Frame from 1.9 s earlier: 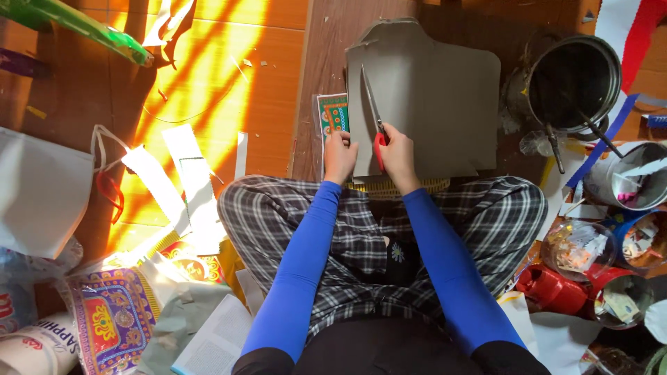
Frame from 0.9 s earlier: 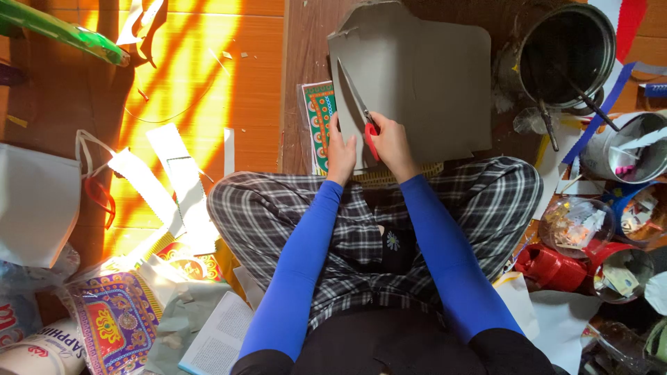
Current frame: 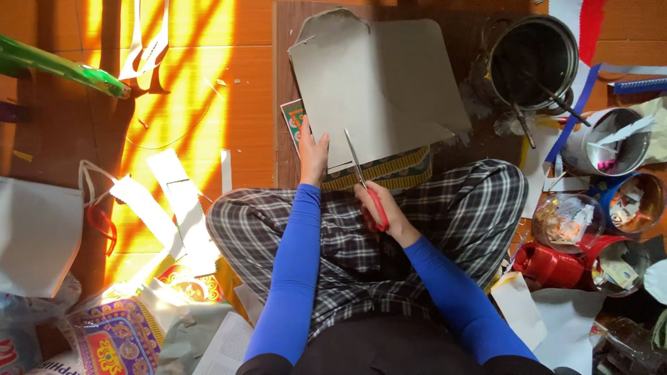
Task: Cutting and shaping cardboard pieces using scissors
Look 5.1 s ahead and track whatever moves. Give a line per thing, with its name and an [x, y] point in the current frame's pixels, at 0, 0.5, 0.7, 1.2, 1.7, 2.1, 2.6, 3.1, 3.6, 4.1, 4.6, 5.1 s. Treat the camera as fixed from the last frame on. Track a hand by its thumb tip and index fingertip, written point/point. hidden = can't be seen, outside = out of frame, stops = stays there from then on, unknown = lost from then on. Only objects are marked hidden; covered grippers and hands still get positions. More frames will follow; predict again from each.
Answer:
red-handled scissors: [363, 182] [358, 167] [356, 157] [352, 122] [348, 84] [371, 119] [332, 171] [289, 213] [295, 195] [295, 213] [292, 225] [295, 248]
large grey cardboard sheet: [377, 90] [380, 92] [383, 98] [392, 109] [397, 113] [390, 93] stops
long grey cardboard strip: hidden hidden hidden [333, 121] [334, 122] [226, 104] [174, 206] [150, 302] [144, 303] [73, 251] [159, 211] [105, 292]
left hand: [327, 136]/[302, 114] [332, 140]/[310, 115] [332, 144]/[312, 118] [338, 157]/[319, 129] [340, 157]/[319, 127] [287, 132]/[270, 121] [273, 175]/[253, 166] [239, 190]/[235, 183] [259, 187]/[240, 180] [245, 200]/[213, 184] [252, 220]/[223, 196] [116, 205]/[154, 180]
right hand: [357, 185]/[356, 195] [349, 163]/[351, 179] [350, 152]/[350, 170] [343, 118]/[342, 137] [333, 78]/[338, 95] [371, 110]/[348, 112] [300, 197]/[308, 162] [275, 234]/[268, 208] [285, 207]/[280, 198] [295, 232]/[284, 225] [286, 242]/[280, 238] [291, 262]/[289, 258]

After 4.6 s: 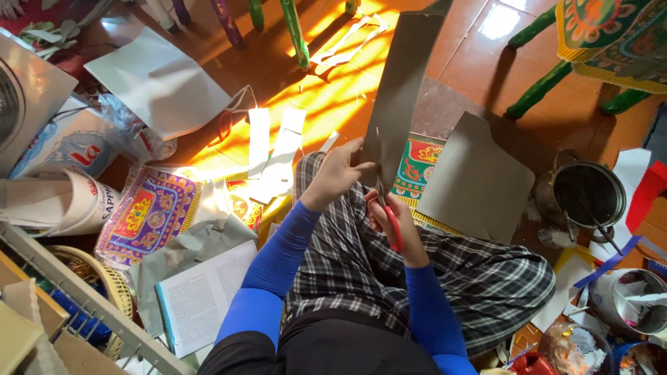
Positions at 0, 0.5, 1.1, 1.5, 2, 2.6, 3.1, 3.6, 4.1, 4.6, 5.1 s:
red-handled scissors: [381, 198] [363, 221] [363, 214] [391, 214] [403, 210] [409, 192] [412, 180] [419, 169] [445, 202] [438, 218] [430, 212]
long grey cardboard strip: [398, 94] [335, 110] [335, 119] [380, 126] [411, 147] [418, 152] [428, 149] [433, 154] [425, 179] [420, 168] [420, 164]
curved cardboard cutout: hidden hidden hidden hidden hidden hidden [408, 170] [409, 171] [372, 136] [333, 129] [333, 129]
left hand: [374, 167]/[368, 144] [340, 97]/[349, 107] [336, 107]/[345, 109] [371, 118]/[370, 132] [400, 143]/[397, 145] [408, 149]/[401, 162] [411, 160]/[404, 172] [411, 167]/[408, 177] [375, 127]/[372, 129] [410, 193]/[395, 170] [397, 182]/[395, 170]
right hand: [368, 206]/[365, 202] [353, 228]/[353, 225] [352, 213]/[347, 221] [380, 206]/[368, 217] [401, 211]/[392, 210] [405, 195]/[399, 201] [410, 179]/[402, 190] [414, 158]/[409, 176] [436, 201]/[435, 208] [431, 218]/[425, 228] [426, 205]/[416, 217]

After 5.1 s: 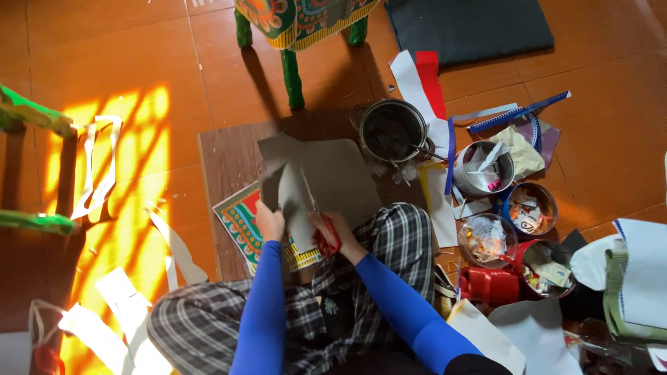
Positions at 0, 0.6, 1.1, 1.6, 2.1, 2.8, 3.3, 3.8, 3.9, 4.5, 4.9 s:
red-handled scissors: [318, 214] [315, 192] [301, 230] [282, 244] [268, 252] [272, 276] [266, 289] [276, 307] [269, 317] [266, 323] [292, 271]
long grey cardboard strip: [273, 190] [277, 233] [213, 301] outside outside [83, 334] [138, 270] [133, 305] [125, 315] [162, 283] [214, 242]
left hand: [278, 208]/[267, 202] [267, 260]/[264, 231] [285, 288]/[268, 280] [212, 273]/[187, 264] [236, 268]/[209, 261] [221, 281]/[189, 260] [217, 287]/[183, 261] [179, 278]/[177, 267] [132, 269]/[152, 246] [151, 260]/[181, 244] [214, 226]/[229, 227]
right hand: [309, 214]/[313, 226] [302, 207]/[310, 212] [289, 232]/[301, 232] [276, 256]/[279, 262] [263, 272]/[258, 267] [276, 294]/[268, 293] [262, 302]/[259, 303] [274, 317]/[274, 318] [271, 333]/[267, 333] [253, 327]/[266, 343] [275, 276]/[282, 289]

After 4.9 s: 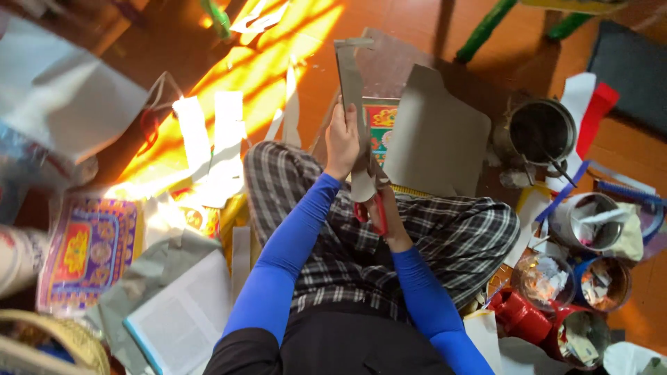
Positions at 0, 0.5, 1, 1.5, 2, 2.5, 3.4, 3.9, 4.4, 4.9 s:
red-handled scissors: [374, 190] [400, 184] [412, 178] [422, 159] [424, 160] [420, 165] [440, 172] [452, 158] [469, 177] [467, 174]
long grey cardboard strip: [356, 115] [409, 130] [420, 142] [432, 145] [404, 157] [404, 157] [404, 157] [404, 157] [416, 163] [414, 170]
curved cardboard cutout: [292, 107] [292, 107] [292, 107] [292, 107] [292, 107] [290, 90] hidden hidden hidden hidden
curved cardboard cutout: hidden hidden hidden [399, 186] [341, 129] [274, 142] hidden hidden hidden hidden
left hand: [351, 106]/[353, 118] [407, 124]/[400, 136] [420, 121]/[415, 130] [428, 136]/[416, 148] [349, 87]/[345, 97] [291, 109]/[282, 111] outside [314, 116]/[318, 115] [370, 165]/[371, 149] [382, 165]/[381, 160]
right hand: [359, 183]/[355, 198] [394, 181]/[388, 177] [413, 178]/[400, 174] [420, 153]/[407, 164] [417, 155]/[413, 164] [414, 160]/[410, 170] [435, 157]/[427, 171] [446, 154]/[439, 163] [452, 175]/[469, 182] [454, 171]/[479, 158]

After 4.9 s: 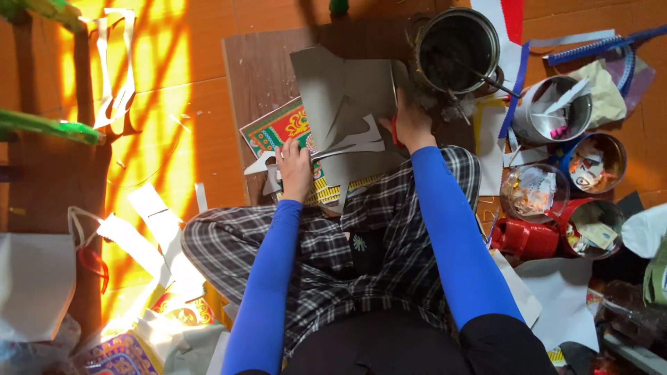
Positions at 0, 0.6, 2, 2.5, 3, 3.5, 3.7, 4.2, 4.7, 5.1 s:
red-handled scissors: [396, 115] [388, 119] [388, 119] [388, 119] [371, 128] [367, 135] [349, 197] [322, 196] [323, 193] [324, 187]
large grey cardboard sheet: [349, 115] [349, 115] [349, 115] [345, 126] [337, 133] [310, 114] [286, 113] [295, 118] [298, 117] [311, 124]
long grey cardboard strip: [339, 148] [241, 111] hidden hidden hidden hidden hidden hidden hidden hidden
left hand: [310, 155]/[306, 152] [285, 161]/[280, 148] [225, 126]/[217, 126] [325, 171]/[324, 172] [322, 177]/[307, 157] [304, 163]/[289, 149] [288, 161]/[272, 153] [296, 168]/[280, 161] [299, 171]/[285, 163] [308, 178]/[294, 169]
right hand: [382, 120]/[400, 91] [356, 137]/[362, 132] [360, 151]/[364, 143] [346, 173]/[349, 154] [366, 150]/[368, 143] [353, 148]/[362, 133] [345, 209]/[346, 200] [319, 202]/[318, 201] [320, 196]/[321, 202] [317, 184]/[322, 198]

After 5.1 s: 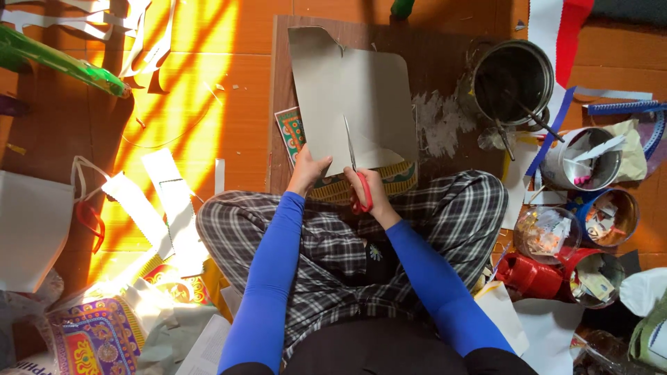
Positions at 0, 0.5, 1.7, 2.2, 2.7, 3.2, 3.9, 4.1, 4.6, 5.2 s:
red-handled scissors: [355, 170] [358, 145] [365, 105] [358, 158] [361, 203] [328, 203] [336, 190] [336, 193] [341, 174] [344, 154]
large grey cardboard sheet: [352, 104] [364, 121] [393, 127] [397, 137] stops
wide grey cardboard strip: hidden [332, 116] [338, 121] [314, 97] [261, 103] [277, 106] [312, 122] [316, 121] [332, 127] [336, 130]
left hand: [335, 159]/[322, 147] [344, 174]/[332, 160] [347, 181]/[336, 166] [329, 159]/[323, 151] [277, 136]/[271, 124] [282, 133]/[286, 128] [313, 142]/[316, 145] [316, 147]/[316, 151] [329, 158]/[329, 158] [333, 160]/[335, 161]
right hand: [348, 166]/[350, 182] [352, 140]/[347, 156] [353, 96]/[356, 119] [342, 171]/[345, 157] [355, 209]/[355, 199] [327, 217]/[324, 205] [332, 193]/[331, 197] [331, 193]/[335, 206] [335, 171]/[338, 193] [335, 149]/[333, 166]

